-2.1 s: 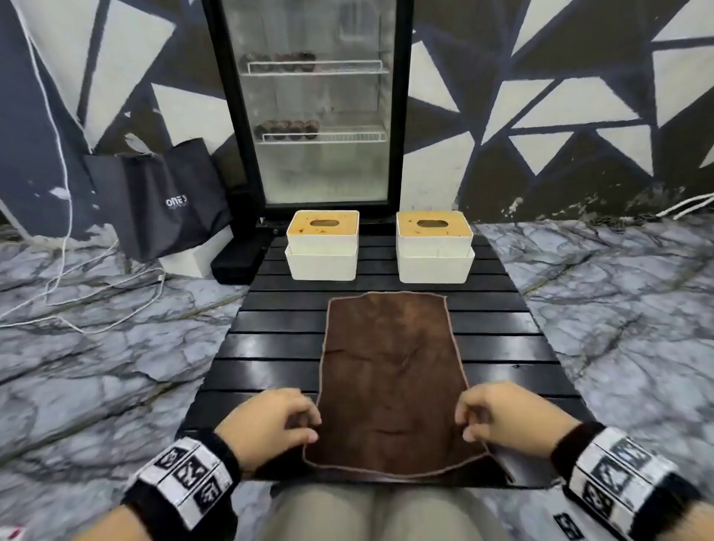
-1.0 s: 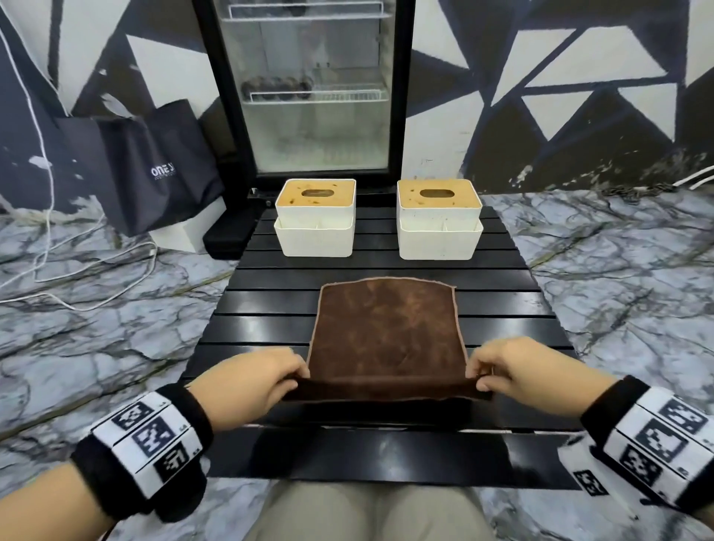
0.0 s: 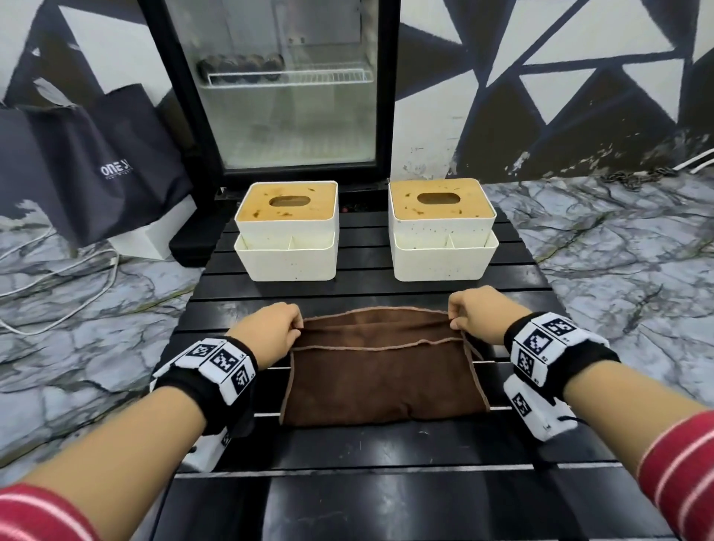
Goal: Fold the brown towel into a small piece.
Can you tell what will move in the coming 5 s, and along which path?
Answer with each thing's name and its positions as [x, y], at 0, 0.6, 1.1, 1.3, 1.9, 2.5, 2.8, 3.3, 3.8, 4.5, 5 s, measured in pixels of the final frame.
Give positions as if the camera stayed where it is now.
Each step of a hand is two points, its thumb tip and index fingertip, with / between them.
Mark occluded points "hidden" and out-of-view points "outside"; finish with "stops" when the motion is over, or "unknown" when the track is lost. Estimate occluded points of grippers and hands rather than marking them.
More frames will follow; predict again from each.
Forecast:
brown towel: [383, 369] [382, 372] [379, 372] [382, 380] [393, 392] [389, 374] [390, 373] [393, 377] [382, 376] [332, 376] [346, 375]
left hand: [299, 326]/[300, 324] [299, 374]/[301, 377] [291, 410]/[292, 401] [282, 423]/[281, 416] [283, 387]/[277, 392] [293, 353]/[292, 355] [294, 354]/[289, 350] [306, 400]/[302, 394] [296, 400]/[302, 386] stops
right hand: [452, 323]/[456, 320] [447, 385]/[453, 375] [480, 407]/[473, 409] [494, 412]/[493, 419] [499, 389]/[502, 391] [478, 343]/[475, 345] [477, 346]/[483, 345] [485, 411]/[490, 390] [479, 363]/[470, 364] [351, 376]/[351, 372] [378, 381]/[371, 373]

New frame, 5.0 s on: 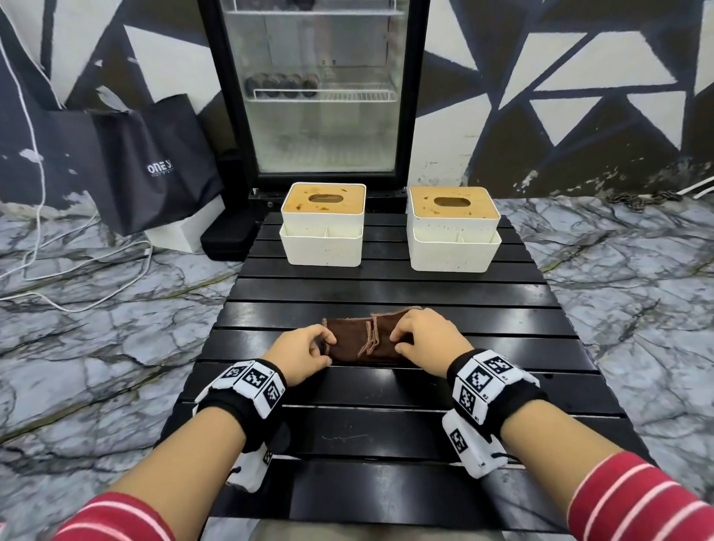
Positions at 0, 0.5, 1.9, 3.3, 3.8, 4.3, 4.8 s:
brown towel: [370, 338] [393, 335] [397, 334] [416, 379] [480, 417] [486, 422] hidden
left hand: [330, 356]/[335, 342] [356, 331]/[366, 326] [376, 329]/[378, 306] [398, 371]/[390, 335] [464, 430]/[448, 377] [468, 431]/[454, 381] [381, 346]/[374, 311]
right hand: [397, 343]/[390, 339] [415, 358]/[404, 337] [412, 329]/[404, 308] [425, 386]/[403, 368] [487, 433]/[464, 407] [490, 437]/[468, 406] [427, 346]/[412, 316]

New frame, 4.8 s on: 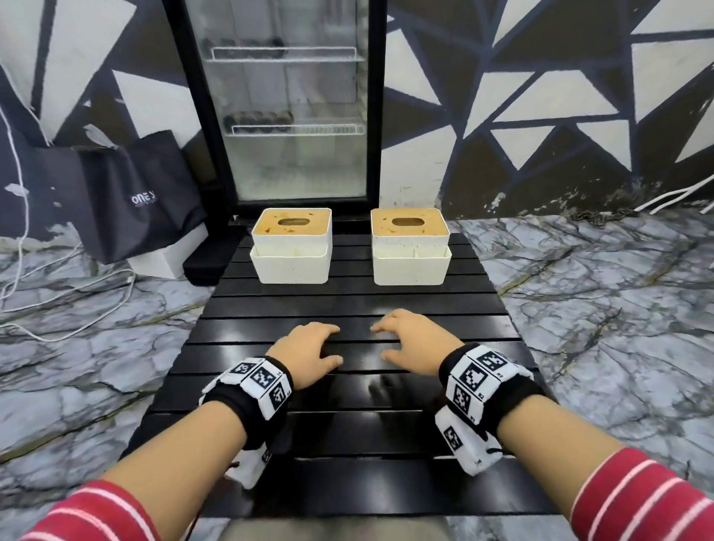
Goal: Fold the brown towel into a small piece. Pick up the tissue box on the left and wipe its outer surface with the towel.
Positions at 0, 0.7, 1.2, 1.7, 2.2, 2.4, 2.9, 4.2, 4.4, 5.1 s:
brown towel: hidden hidden hidden [434, 420] hidden hidden hidden [439, 419] [438, 421] [462, 347]
white tissue box with wooden lid: [292, 245] [289, 241] [291, 244] [299, 272] [322, 320] [335, 338] [353, 363] [353, 357] [352, 355] [366, 316]
left hand: [338, 352]/[334, 321] [263, 264]/[255, 228] [261, 265]/[263, 235] [269, 299]/[271, 269] [286, 360]/[288, 320] [296, 380]/[297, 337] [312, 408]/[314, 361] [422, 360]/[404, 319] [419, 353]/[405, 316] [400, 326]/[381, 267]
right hand: [377, 350]/[366, 324] [314, 256]/[315, 227] [319, 261]/[313, 234] [331, 296]/[329, 271] [362, 357]/[360, 325] [376, 377]/[375, 343] [397, 407]/[397, 368] [442, 434]/[423, 399] [443, 431]/[424, 408] [448, 343]/[443, 316]

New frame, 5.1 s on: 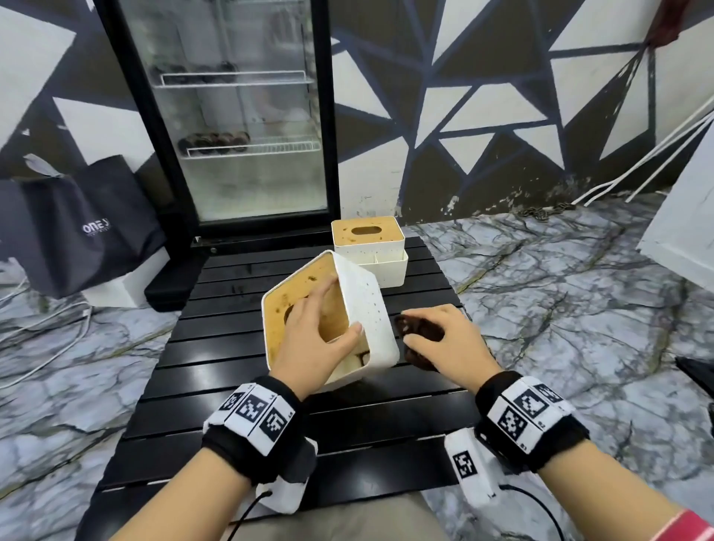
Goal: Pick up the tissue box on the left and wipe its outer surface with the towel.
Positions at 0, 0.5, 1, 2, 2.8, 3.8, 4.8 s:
brown towel: [418, 339] [384, 342] [377, 340] [355, 336] [360, 332] [366, 318] [358, 309]
white tissue box with wooden lid: [330, 320] [311, 326] [304, 327] [313, 322] [307, 323] [313, 324] [319, 324]
left hand: [360, 325]/[340, 274] [341, 322]/[304, 269] [327, 324]/[289, 269] [337, 328]/[314, 270] [327, 324]/[298, 265] [335, 328]/[305, 265] [344, 332]/[320, 269]
right hand: [406, 337]/[400, 313] [378, 337]/[370, 318] [371, 336]/[365, 316] [353, 327]/[344, 304] [358, 327]/[349, 305] [364, 313]/[359, 291] [355, 303]/[350, 279]

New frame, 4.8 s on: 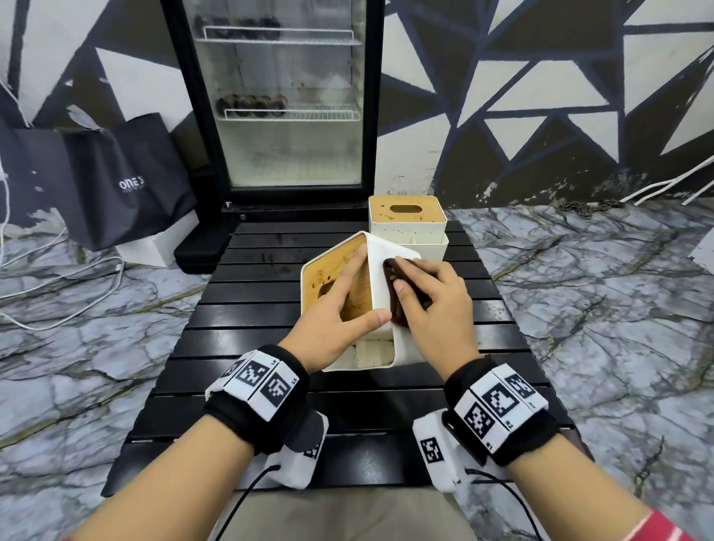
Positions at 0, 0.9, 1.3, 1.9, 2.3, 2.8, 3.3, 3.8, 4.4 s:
brown towel: [402, 290] [404, 267] [405, 306] [406, 322] [397, 304] [394, 300] [395, 310] [391, 273] [411, 287]
right hand: [399, 283]/[396, 257] [402, 262]/[401, 236] [405, 303]/[401, 275] [408, 315]/[402, 288] [399, 299]/[392, 272] [398, 296]/[389, 269] [394, 307]/[385, 280] [391, 265]/[383, 240] [411, 282]/[406, 256]

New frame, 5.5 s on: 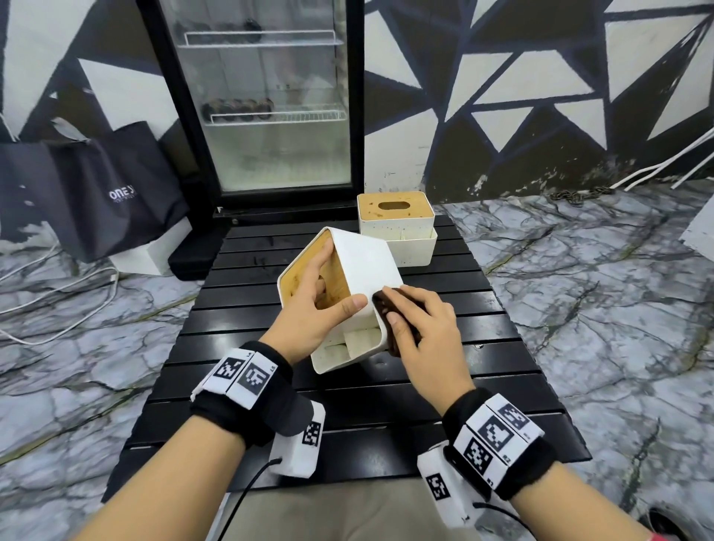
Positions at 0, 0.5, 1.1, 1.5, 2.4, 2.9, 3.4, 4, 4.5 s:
brown towel: [393, 320] [380, 298] [390, 264] [406, 279] [402, 314] [410, 306] [397, 317] [377, 321] [398, 333]
white tissue box with wooden lid: [340, 298] [345, 300] [357, 306] [352, 317] [351, 319] [354, 313] [346, 314] [348, 315] [354, 314]
left hand: [370, 301]/[337, 237] [380, 311]/[348, 239] [380, 329]/[358, 253] [365, 350]/[328, 242] [361, 324]/[363, 296] [365, 318]/[347, 257] [372, 320]/[345, 261] [381, 325]/[354, 265] [377, 329]/[356, 269]
right hand: [395, 314]/[382, 288] [382, 296]/[371, 265] [389, 253]/[376, 232] [404, 264]/[392, 243] [401, 301]/[390, 282] [410, 294]/[398, 273] [397, 305]/[389, 282] [386, 310]/[372, 285] [402, 321]/[388, 295]

